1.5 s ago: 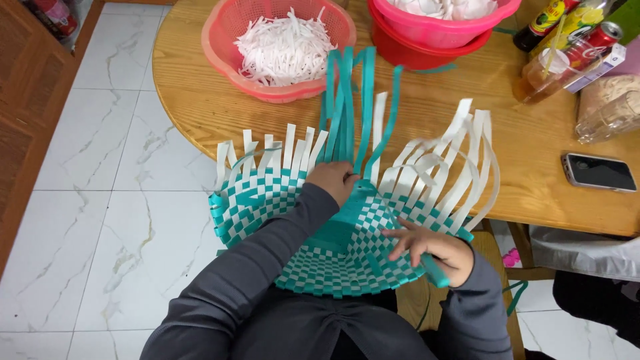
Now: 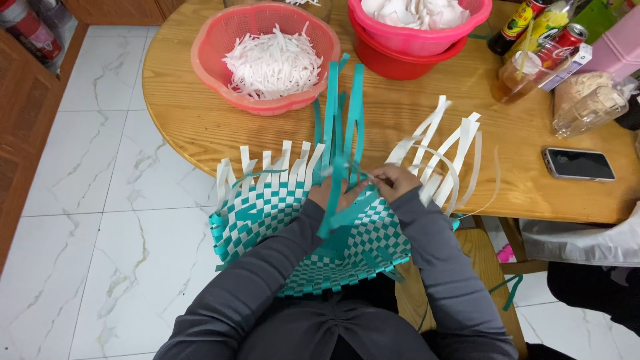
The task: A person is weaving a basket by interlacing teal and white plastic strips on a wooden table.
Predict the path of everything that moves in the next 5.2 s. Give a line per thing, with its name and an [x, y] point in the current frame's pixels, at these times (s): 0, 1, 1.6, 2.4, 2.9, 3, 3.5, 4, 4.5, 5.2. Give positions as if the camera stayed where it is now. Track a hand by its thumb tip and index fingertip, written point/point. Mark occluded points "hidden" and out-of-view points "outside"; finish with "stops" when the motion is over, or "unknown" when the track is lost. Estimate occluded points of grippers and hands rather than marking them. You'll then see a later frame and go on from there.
teal and white woven basket: [330, 228] [328, 226] [328, 226] [331, 224] [333, 222] [333, 223] [327, 225] [325, 224] [326, 220] [326, 216]
left hand: [355, 191]/[351, 182] [348, 195]/[364, 181] [349, 192]/[368, 178] [354, 182]/[349, 150] [362, 183]/[354, 158] [360, 183]/[356, 160] [357, 192]/[351, 177] [339, 194]/[345, 171] [315, 192]/[307, 178] [321, 177]/[317, 162]
right hand: [372, 179]/[369, 172] [381, 190]/[366, 175] [373, 187]/[380, 187] [378, 158]/[382, 169] [385, 158]/[389, 167] [390, 153]/[396, 167] [396, 194]/[394, 183] [373, 184]/[374, 179] [376, 181]/[371, 175] [345, 192]/[342, 172]

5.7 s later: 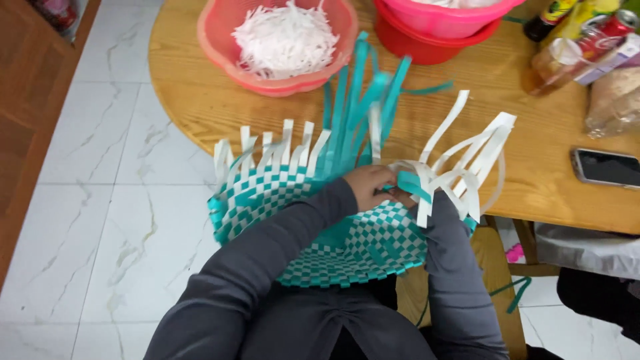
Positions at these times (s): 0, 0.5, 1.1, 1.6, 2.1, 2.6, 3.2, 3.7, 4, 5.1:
teal and white woven basket: [336, 220] [323, 227] [325, 225] [327, 225] [329, 225] [328, 226] [328, 223] [326, 225] stops
left hand: [394, 198]/[396, 182] [384, 189]/[395, 178] [383, 185]/[381, 178] [383, 184]/[382, 182] [383, 181]/[389, 179] [380, 180]/[380, 181] [381, 179]/[390, 174] [388, 186]/[385, 176] [389, 184]/[384, 185] [388, 187]/[389, 172]
right hand: [383, 199]/[389, 159] [385, 181]/[385, 169] [387, 203]/[384, 185] [413, 188]/[397, 176] [415, 207]/[404, 182] [397, 229]/[391, 217] [463, 234]/[461, 237] [411, 189]/[413, 166] [405, 182]/[404, 178] [407, 199]/[407, 188]

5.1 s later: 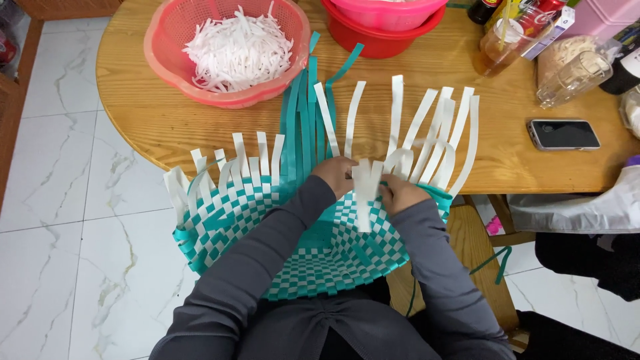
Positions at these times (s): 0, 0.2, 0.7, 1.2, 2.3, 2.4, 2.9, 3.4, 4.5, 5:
left hand: [364, 179]/[363, 163] [362, 178]/[361, 166] [336, 188]/[335, 177] [372, 208]/[373, 211] [377, 174]/[385, 157] [376, 174]/[385, 159] [378, 169]/[380, 159] [374, 176]/[372, 172] [373, 183]/[382, 170] [368, 182]/[381, 160]
right hand: [384, 187]/[383, 176] [390, 180]/[388, 175] [386, 186]/[393, 184] [376, 179]/[380, 179] [394, 184]/[401, 166] [395, 179]/[405, 156] [393, 177]/[395, 182] [384, 180]/[393, 160] [391, 198]/[398, 198] [386, 185]/[387, 177]

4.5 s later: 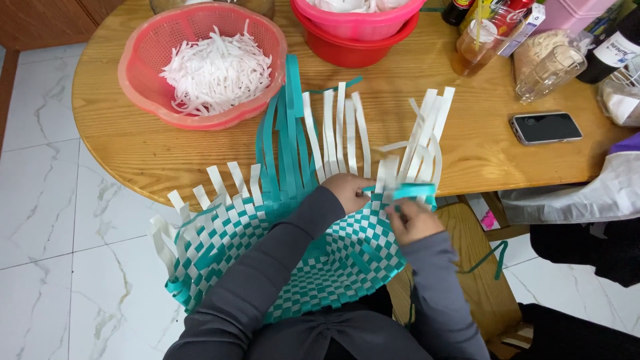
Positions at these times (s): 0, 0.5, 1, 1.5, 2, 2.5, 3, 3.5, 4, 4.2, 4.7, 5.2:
left hand: [367, 196]/[376, 181] [363, 196]/[373, 171] [350, 164]/[352, 168] [364, 176]/[357, 188] [370, 184]/[374, 187] [388, 189]/[390, 182] [379, 186]/[383, 180] [378, 180]/[383, 177] [382, 179]/[385, 179] [384, 180]/[385, 177] [381, 179]/[381, 176] [378, 181]/[381, 180]
right hand: [388, 210]/[394, 209] [382, 197]/[381, 188] [386, 192]/[387, 186] [382, 196]/[385, 186] [384, 197]/[385, 186] [404, 192]/[407, 188] [392, 193]/[406, 180] [401, 181]/[409, 164] [397, 180]/[404, 159] [397, 178]/[401, 173] [399, 182]/[400, 185] [394, 210]/[392, 204]

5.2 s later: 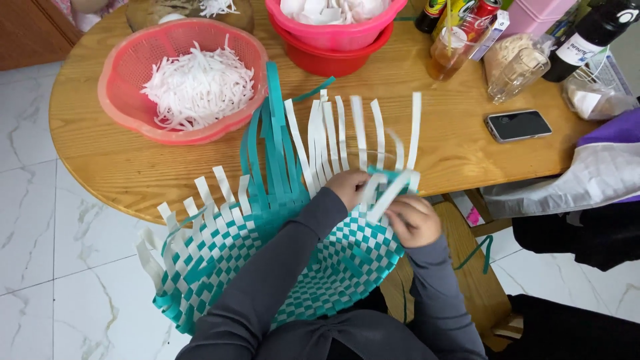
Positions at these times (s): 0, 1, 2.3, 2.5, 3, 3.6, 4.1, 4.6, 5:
left hand: [367, 185]/[370, 184] [373, 192]/[381, 179] [379, 209]/[380, 187] [380, 208]/[381, 187] [382, 198]/[383, 183] [306, 199]/[289, 185] [302, 214]/[288, 199] [302, 216]/[291, 196] [356, 210]/[346, 206]
right hand: [384, 213]/[382, 208] [413, 197]/[417, 195] [387, 219]/[403, 199] [386, 216]/[404, 189] [409, 197]/[409, 185] [414, 190]/[412, 182] [418, 187]/[413, 180] stops

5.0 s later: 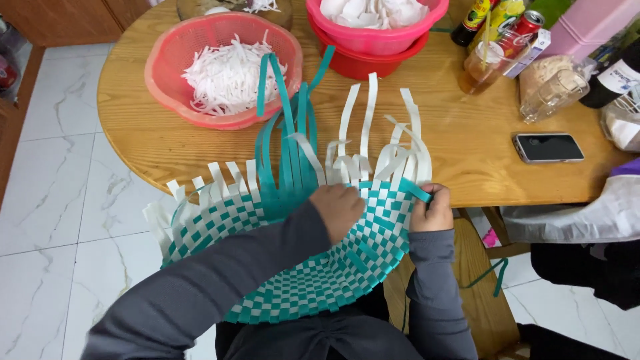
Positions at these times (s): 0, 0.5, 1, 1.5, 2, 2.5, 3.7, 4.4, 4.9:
left hand: [364, 211]/[355, 207] [400, 198]/[395, 194] [398, 193]/[408, 184] [397, 190]/[396, 182] [390, 184]/[396, 187] [395, 174]/[403, 176] [406, 192]/[396, 197] [409, 197]/[404, 194] [398, 198]/[390, 197]
right hand: [426, 194]/[428, 188] [431, 202]/[431, 200] [414, 207]/[424, 190] [409, 193]/[412, 179] [409, 192]/[409, 186] [417, 187]/[412, 187] [411, 211]/[408, 198] [402, 211]/[398, 196] [410, 205]/[412, 198]

